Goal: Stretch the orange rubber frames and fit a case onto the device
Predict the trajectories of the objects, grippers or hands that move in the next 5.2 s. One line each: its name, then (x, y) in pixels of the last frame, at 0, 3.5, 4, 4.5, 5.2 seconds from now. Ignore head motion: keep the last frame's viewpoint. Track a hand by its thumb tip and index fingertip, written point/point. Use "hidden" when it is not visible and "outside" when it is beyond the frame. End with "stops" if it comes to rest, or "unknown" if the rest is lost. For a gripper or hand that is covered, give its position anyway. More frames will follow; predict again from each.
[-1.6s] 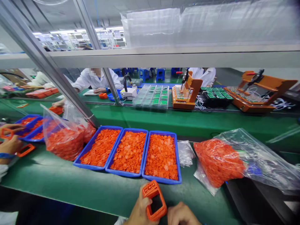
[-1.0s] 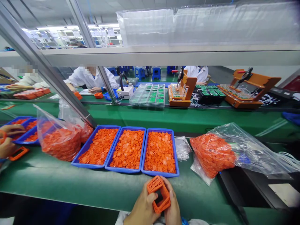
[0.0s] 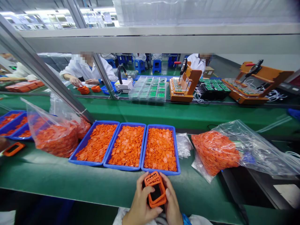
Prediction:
left hand: (160, 211)/(153, 190) (142, 190)/(146, 178) (142, 194)/(144, 180) (148, 209)/(134, 178) (152, 195)/(147, 173)

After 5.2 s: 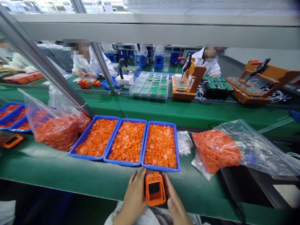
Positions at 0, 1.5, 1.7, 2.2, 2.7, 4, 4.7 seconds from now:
stack of orange frames: (155, 189) (160, 195) (160, 195) (165, 192) (164, 192) (157, 191) (159, 191)
left hand: (151, 191)/(147, 169) (150, 198)/(156, 179) (150, 200)/(158, 178) (157, 207)/(161, 180) (161, 204)/(161, 174) (159, 200)/(156, 179) (147, 217)/(147, 177)
right hand: (167, 199)/(164, 176) (156, 215)/(155, 194) (157, 215)/(157, 197) (166, 206)/(163, 188) (164, 208)/(159, 188) (157, 209)/(155, 183) (166, 219)/(164, 181)

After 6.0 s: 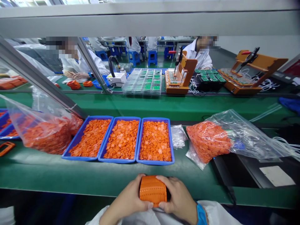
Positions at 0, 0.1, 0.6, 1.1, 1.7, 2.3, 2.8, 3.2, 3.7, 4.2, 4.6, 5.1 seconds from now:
stack of orange frames: (153, 190) (152, 191) (155, 190) (155, 186) (156, 187) (156, 188) (159, 189) (158, 189) (144, 183) (132, 185) (131, 184) (153, 188)
left hand: (151, 207)/(149, 178) (151, 208)/(148, 180) (154, 194)/(150, 180) (151, 180)/(152, 172) (152, 213)/(150, 173) (160, 209)/(157, 176) (169, 203)/(164, 175) (170, 201)/(163, 176) (149, 201)/(145, 171) (127, 207)/(132, 171) (123, 203)/(131, 170) (148, 206)/(153, 171)
right hand: (158, 209)/(155, 178) (159, 208)/(155, 179) (165, 195)/(157, 181) (164, 188)/(158, 178) (165, 213)/(160, 170) (156, 197)/(156, 172) (158, 190)/(156, 173) (159, 188)/(155, 172) (152, 207)/(154, 168) (146, 178)/(136, 169) (139, 174)/(130, 169) (161, 178)/(152, 169)

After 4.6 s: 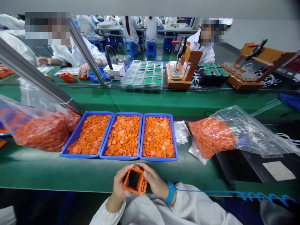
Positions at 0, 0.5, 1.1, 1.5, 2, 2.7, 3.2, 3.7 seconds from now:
stack of orange frames: (135, 181) (159, 184) (163, 183) (163, 182) (161, 183) (158, 185) (156, 184) (156, 180)
left hand: (128, 200)/(135, 167) (155, 203)/(158, 168) (157, 201)/(161, 166) (157, 194)/(160, 167) (151, 194)/(154, 169) (147, 188)/(139, 171) (147, 185)/(143, 169) (150, 189)/(144, 170)
right hand: (144, 172)/(134, 166) (166, 175)/(156, 166) (171, 175)/(160, 167) (170, 178)/(160, 167) (167, 181)/(159, 167) (166, 190)/(159, 166) (169, 186)/(160, 168) (172, 178)/(165, 164)

